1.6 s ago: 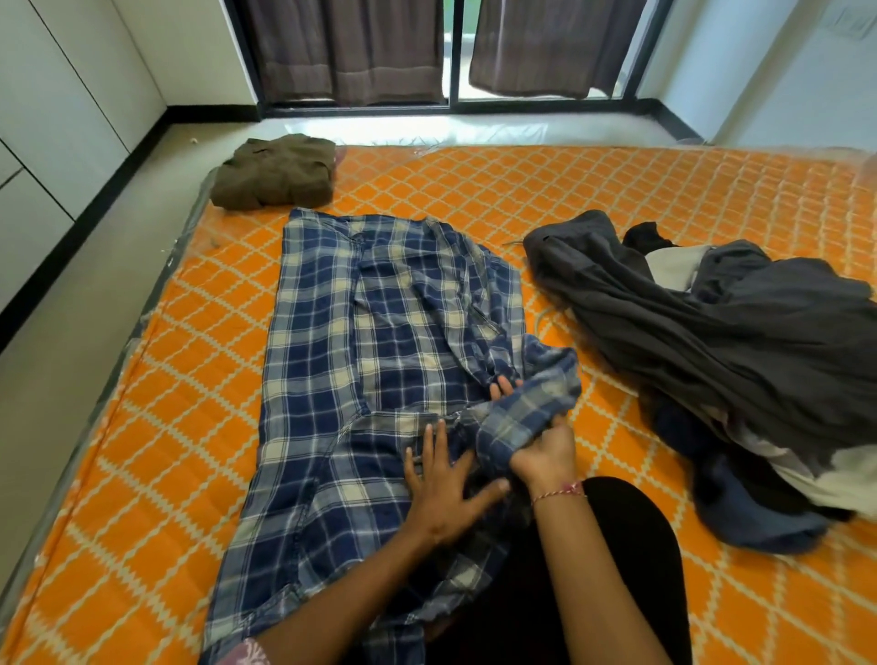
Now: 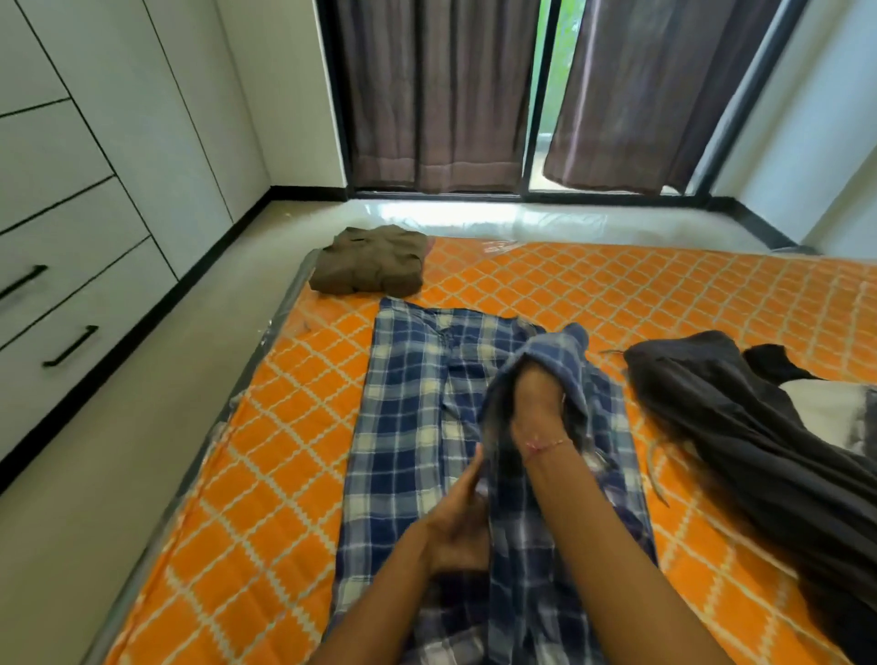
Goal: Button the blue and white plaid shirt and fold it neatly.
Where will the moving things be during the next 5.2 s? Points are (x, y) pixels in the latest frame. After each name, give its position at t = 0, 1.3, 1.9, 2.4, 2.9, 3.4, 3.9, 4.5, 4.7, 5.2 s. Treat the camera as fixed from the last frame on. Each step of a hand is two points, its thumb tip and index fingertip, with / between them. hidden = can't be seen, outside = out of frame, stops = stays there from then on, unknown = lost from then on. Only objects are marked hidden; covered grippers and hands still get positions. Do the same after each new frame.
blue and white plaid shirt: (480, 473) (469, 503) (480, 544) (480, 576) (473, 552) (483, 527) (458, 582) (413, 578) (405, 574) (394, 601)
left hand: (474, 435)/(540, 491) (395, 486)/(403, 512) outside outside (428, 634)/(433, 594) (537, 584)/(528, 558) (443, 449)/(461, 446) (232, 528)/(288, 501) (190, 552)/(244, 526) (287, 596)/(218, 579)
right hand: (496, 345)/(480, 361) (475, 461)/(480, 463) (502, 494)/(525, 479) outside/(358, 608) (495, 586)/(489, 567) (622, 510)/(621, 521) (413, 497)/(406, 466) outside/(426, 603) outside/(399, 625) outside

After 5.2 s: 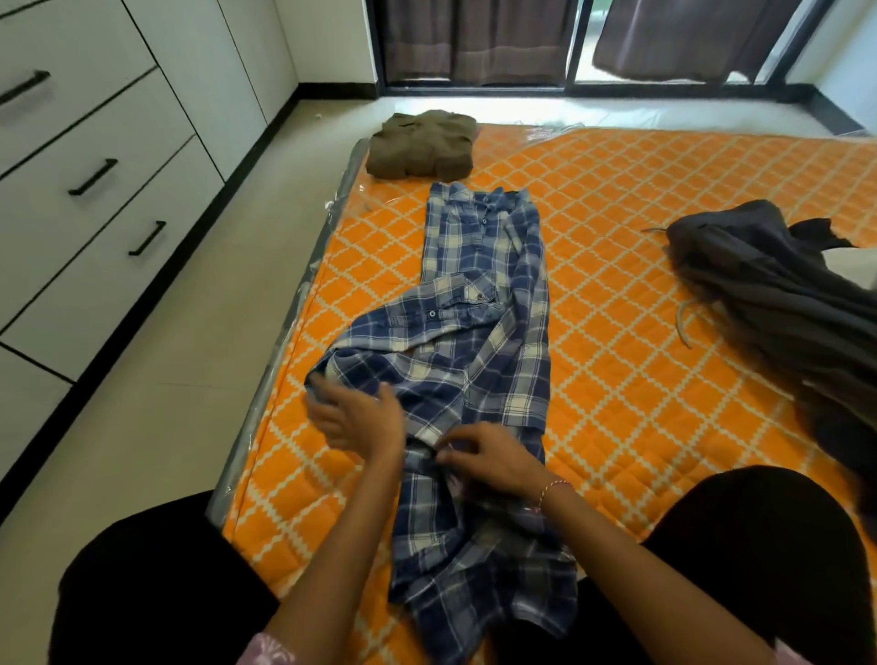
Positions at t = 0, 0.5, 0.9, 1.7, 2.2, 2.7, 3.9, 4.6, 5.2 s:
blue and white plaid shirt: (466, 391) (465, 372) (468, 366) (485, 314) (472, 305) (477, 323) (471, 336) (478, 375) (484, 395)
left hand: (386, 385)/(335, 372) (439, 352)/(416, 358) (356, 305)/(356, 298) (513, 215)/(516, 216) (470, 201)/(449, 189) (470, 215)/(450, 221) (462, 309)/(451, 306) (476, 357)/(459, 363) (365, 404)/(319, 422)
right hand: (444, 449)/(439, 439) (489, 346)/(488, 340) (470, 306)/(472, 270) (522, 243)/(528, 236) (472, 230)/(483, 213) (526, 210)/(527, 230) (464, 289)/(483, 269) (562, 346)/(561, 369) (466, 452)/(485, 401)

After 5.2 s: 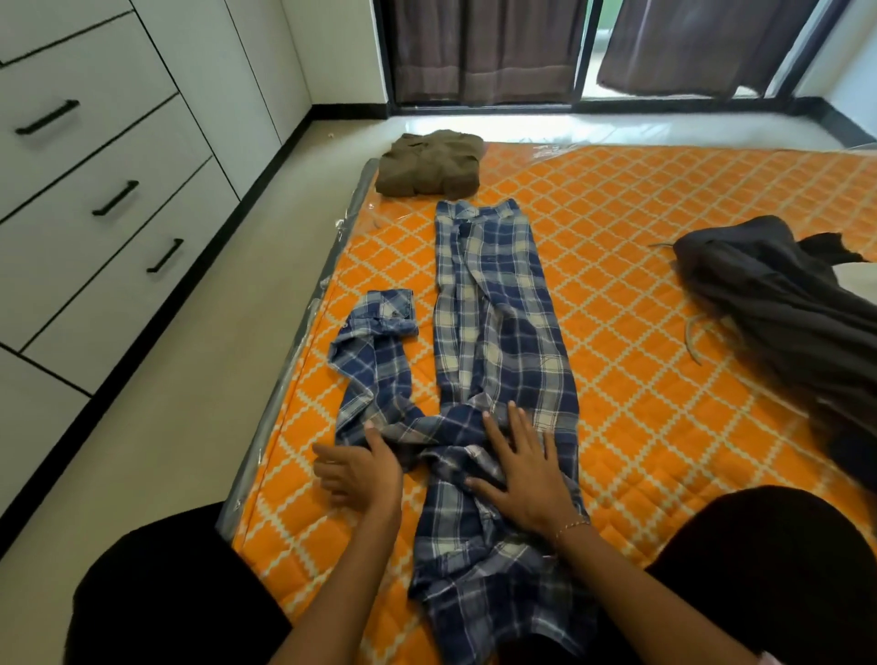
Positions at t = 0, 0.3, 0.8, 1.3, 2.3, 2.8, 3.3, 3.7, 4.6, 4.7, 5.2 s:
blue and white plaid shirt: (491, 411) (492, 416) (465, 431) (463, 435) (475, 419) (472, 420) (478, 396) (475, 391) (467, 420) (470, 424) (444, 406)
left hand: (372, 419)/(327, 437) (449, 465)/(408, 457) (409, 511)/(366, 461) (445, 462)/(440, 470) unknown
right hand: (472, 469)/(491, 417) (518, 498)/(521, 467) (501, 509)/(503, 464) (467, 536)/(491, 474) (489, 424)/(476, 438) (462, 468)/(469, 411) (504, 373)/(505, 351) (476, 384)/(495, 353) (364, 483)/(353, 438) (380, 466)/(357, 430) (398, 469)/(375, 444)

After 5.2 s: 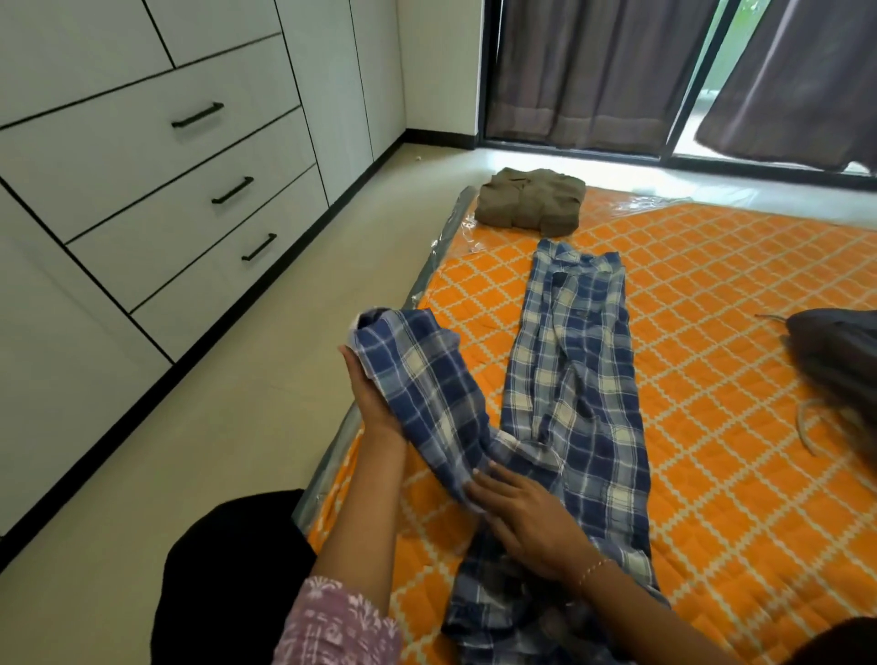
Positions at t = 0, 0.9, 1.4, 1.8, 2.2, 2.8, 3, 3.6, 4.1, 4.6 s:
blue and white plaid shirt: (548, 446) (567, 370) (572, 360) (575, 350) (573, 355) (572, 367) (575, 352) (570, 356) (569, 422) (566, 444)
left hand: (360, 333)/(408, 327) (562, 279)/(569, 296) (586, 245)/(586, 242) (577, 274)/(572, 281) (569, 265)/(562, 262) (569, 279)/(559, 292) (576, 258)/(564, 273) (558, 276)/(538, 263) (547, 381)/(540, 398) (557, 433)/(542, 394)
right hand: (488, 500)/(462, 468) (595, 289)/(566, 288) (601, 276)/(589, 270) (597, 279)/(591, 281) (597, 284)/(594, 280) (601, 290)/(599, 302) (602, 264)/(596, 289) (611, 284)/(621, 286) (609, 425)/(618, 427) (576, 462)/(591, 445)

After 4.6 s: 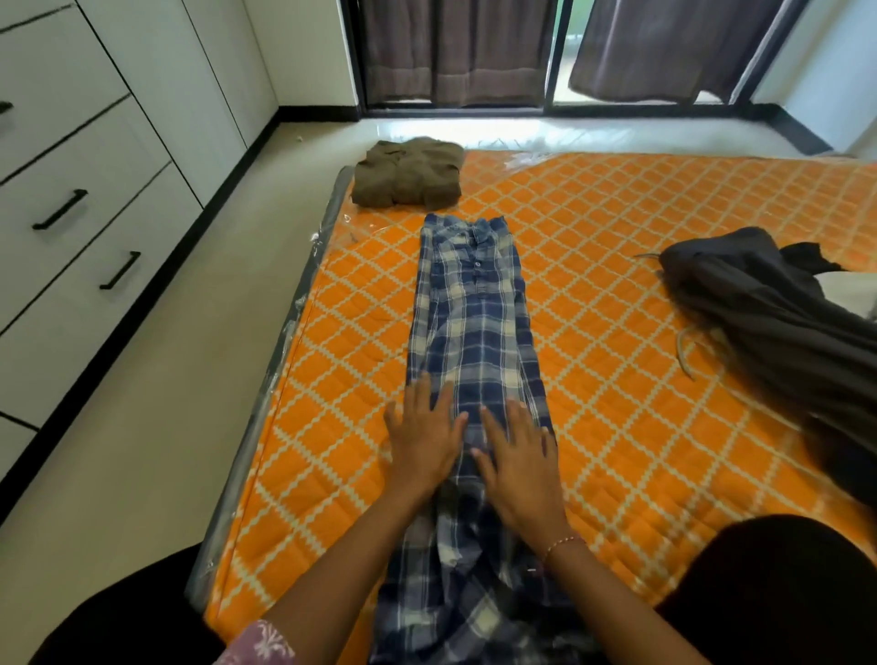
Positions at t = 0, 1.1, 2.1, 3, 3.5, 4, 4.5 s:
blue and white plaid shirt: (473, 432) (477, 449) (475, 348) (478, 452) (484, 441) (480, 443) (483, 512)
left hand: (462, 423)/(443, 384) (454, 415)/(446, 376) (447, 238)/(443, 230) (420, 418)/(439, 399) (482, 392)/(475, 363) (486, 436)/(477, 421) (425, 522)/(451, 475)
right hand: (483, 450)/(498, 425) (471, 459)/(479, 394) (498, 239)/(498, 233) (548, 402)/(524, 404) (522, 349)/(515, 335) (487, 397)/(481, 365) (538, 528)/(506, 487)

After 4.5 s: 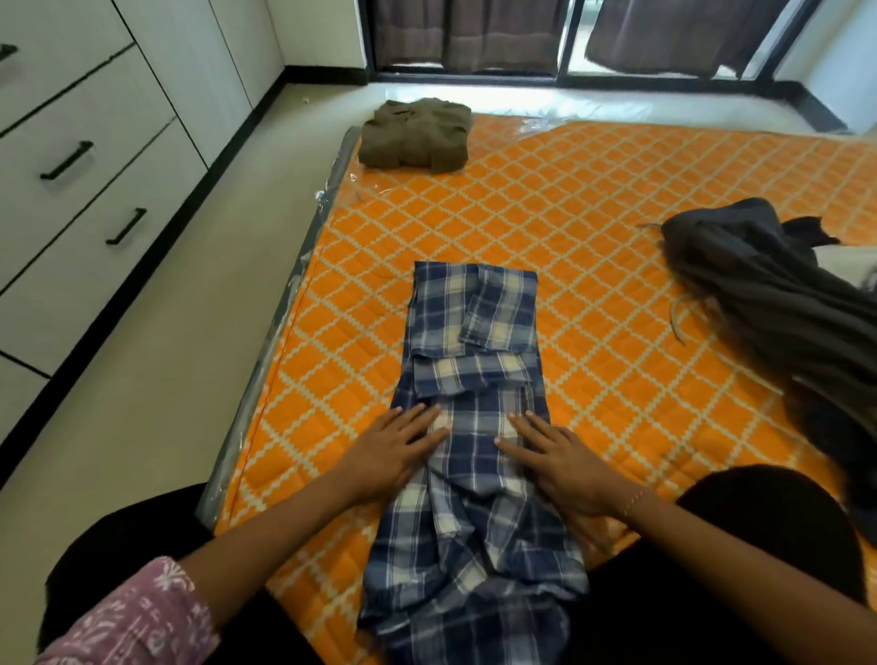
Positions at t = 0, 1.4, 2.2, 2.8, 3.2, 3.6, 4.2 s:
blue and white plaid shirt: (474, 452) (476, 321) (473, 340) (473, 342) (474, 344) (464, 317) (422, 113)
left hand: (420, 460)/(446, 418) (432, 296)/(434, 308) (508, 357)/(478, 345) (524, 331)/(491, 302) (434, 317)/(407, 327) (437, 295)/(412, 282) (393, 89)/(383, 82)
right hand: (525, 468)/(497, 429) (518, 290)/(509, 298) (557, 301)/(552, 308) (566, 284)/(555, 289) (506, 314)/(502, 331) (491, 299)/(492, 293) (446, 98)/(450, 96)

